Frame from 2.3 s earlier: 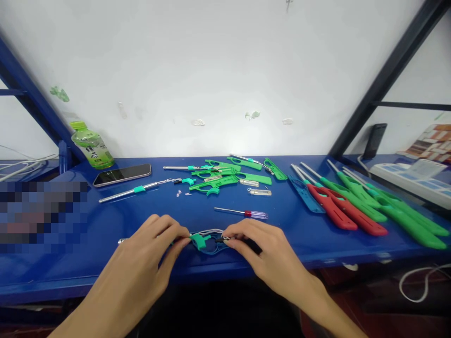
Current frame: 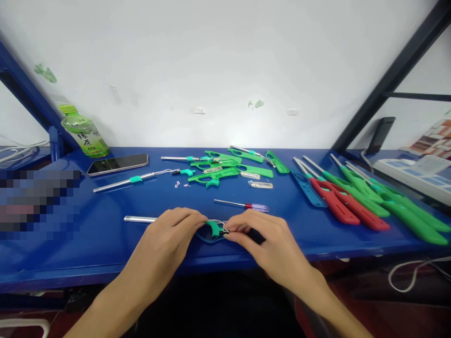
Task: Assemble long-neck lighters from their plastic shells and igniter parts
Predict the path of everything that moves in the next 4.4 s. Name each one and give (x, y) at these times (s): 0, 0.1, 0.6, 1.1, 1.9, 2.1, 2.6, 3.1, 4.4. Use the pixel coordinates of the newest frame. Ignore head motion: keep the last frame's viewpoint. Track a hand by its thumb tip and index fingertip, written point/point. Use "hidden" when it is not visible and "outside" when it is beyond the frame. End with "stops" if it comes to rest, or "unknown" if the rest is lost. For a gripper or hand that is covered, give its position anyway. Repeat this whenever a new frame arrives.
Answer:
left hand: (195, 223)/(206, 222) (194, 222)/(207, 221) (192, 223)/(209, 221) (189, 225)/(209, 220) (191, 224)/(210, 219) (192, 224)/(209, 221) (198, 234)/(212, 226) (205, 235)/(213, 227) (205, 235)/(212, 218)
right hand: (227, 234)/(223, 231) (227, 234)/(223, 231) (230, 232)/(225, 231) (229, 232)/(225, 230) (229, 232)/(219, 229) (230, 233)/(213, 230) (230, 233)/(223, 231) (232, 239)/(229, 240) (239, 230)/(228, 227)

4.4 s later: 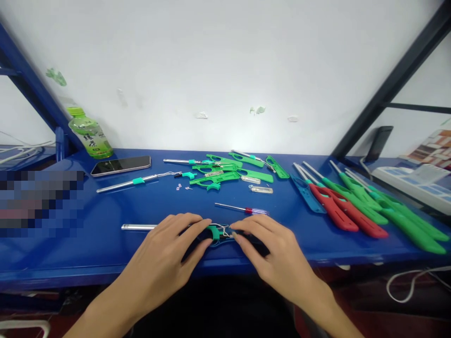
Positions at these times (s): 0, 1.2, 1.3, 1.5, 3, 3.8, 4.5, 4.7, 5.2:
small white plastic valve lever: (188, 188) (188, 188) (188, 188) (188, 188) (188, 188) hidden hidden hidden (183, 169)
left hand: (206, 237)/(213, 221) (207, 236)/(215, 226) (207, 236)/(215, 226) (207, 236)/(213, 224) (209, 155)/(206, 148) (193, 185)/(189, 188) (189, 189)/(190, 184) unknown
right hand: (239, 234)/(229, 231) (232, 240)/(214, 221) (232, 241)/(214, 223) (231, 240)/(216, 226) (262, 218)/(252, 212) (264, 214)/(256, 209) (264, 194)/(261, 187) (262, 194)/(262, 196) (263, 188)/(259, 181)

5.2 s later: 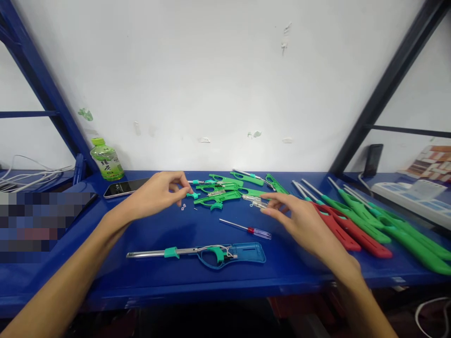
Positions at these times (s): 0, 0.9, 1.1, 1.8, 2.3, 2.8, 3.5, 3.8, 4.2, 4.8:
clear plastic gas tank: (262, 204) (256, 198) (259, 198) (277, 194) (274, 197) (273, 198) (310, 210) (312, 210) (302, 209) (243, 197)
small white plastic valve lever: (190, 191) (185, 200) hidden hidden hidden hidden hidden hidden hidden (216, 212)
left hand: (194, 192)/(189, 197) (183, 201)/(184, 203) (191, 205)/(191, 210) (195, 207)/(195, 210) (196, 209)/(197, 213) (196, 209)/(197, 212) (194, 207)/(194, 210) (192, 208)/(192, 211) (194, 208)/(195, 212) (219, 213)/(220, 217)
right hand: (264, 207)/(260, 200) (253, 206)/(253, 201) (252, 204)/(253, 205) (269, 205)/(272, 206) (269, 208)/(269, 211) (265, 209)/(264, 208) (297, 217)/(298, 218) (302, 217)/(301, 219) (290, 216)/(292, 220) (214, 201)/(218, 207)

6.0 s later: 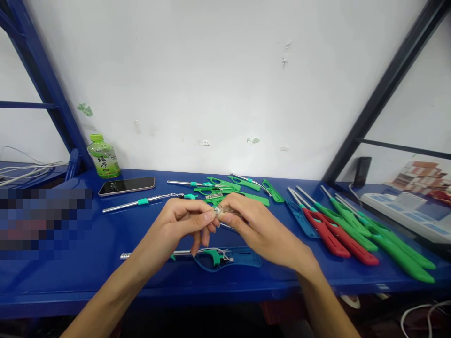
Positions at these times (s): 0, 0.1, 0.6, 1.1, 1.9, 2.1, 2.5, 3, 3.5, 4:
clear plastic gas tank: (223, 211) (223, 211) (222, 215) (220, 221) (226, 208) (224, 211) (225, 217) (223, 220) (225, 223) (217, 221)
right hand: (218, 212)/(222, 226) (218, 212)/(222, 227) (217, 220)/(216, 229) (214, 223)/(217, 236) (222, 208)/(229, 225) (221, 210)/(224, 227) (224, 211)/(226, 236) (221, 214)/(222, 238) (221, 212)/(231, 231) (216, 214)/(220, 222)

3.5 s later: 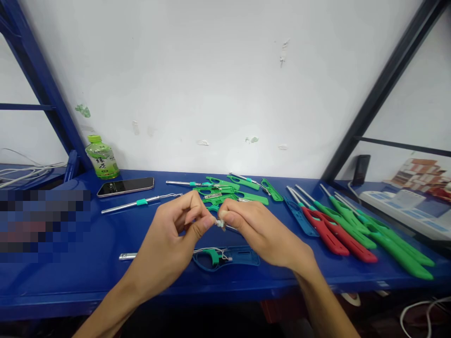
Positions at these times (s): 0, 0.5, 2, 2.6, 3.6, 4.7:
blue lighter shell with metal neck and green trigger: (209, 254) (209, 254) (214, 259) (215, 258) (218, 258) (218, 258)
clear plastic gas tank: (223, 223) (215, 221) (239, 255) (240, 255) (243, 259) (245, 261)
left hand: (214, 210)/(187, 227) (207, 211)/(179, 231) (209, 247)/(220, 251) (207, 248)/(218, 250) (209, 253)/(217, 257) (207, 252)/(214, 257)
right hand: (219, 211)/(230, 231) (214, 214)/(218, 222) (235, 246)/(223, 252) (230, 244)/(226, 245) stops

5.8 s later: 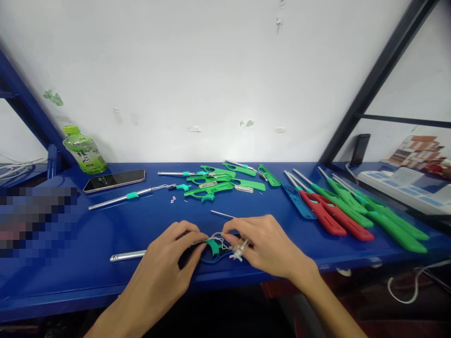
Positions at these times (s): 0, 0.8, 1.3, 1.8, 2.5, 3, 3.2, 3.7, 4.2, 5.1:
blue lighter shell with metal neck and green trigger: (212, 247) (212, 247) (213, 247) (218, 247) stops
clear plastic gas tank: (240, 250) (241, 251) (240, 250) (241, 248) (241, 222) (236, 230) (236, 230) (236, 230) (234, 230) (238, 229)
left hand: (202, 240)/(211, 240) (203, 240)/(210, 243) (205, 245)/(212, 243) (219, 231)/(226, 241) (223, 232)/(229, 235) stops
right hand: (227, 237)/(224, 239) (229, 240)/(227, 243) (229, 241)/(228, 243) (230, 237)/(228, 238) (241, 222)/(239, 225) (237, 228)/(236, 236) (237, 228)/(236, 236) (236, 228)/(236, 236) (234, 231)/(232, 234) (238, 229)/(231, 231)

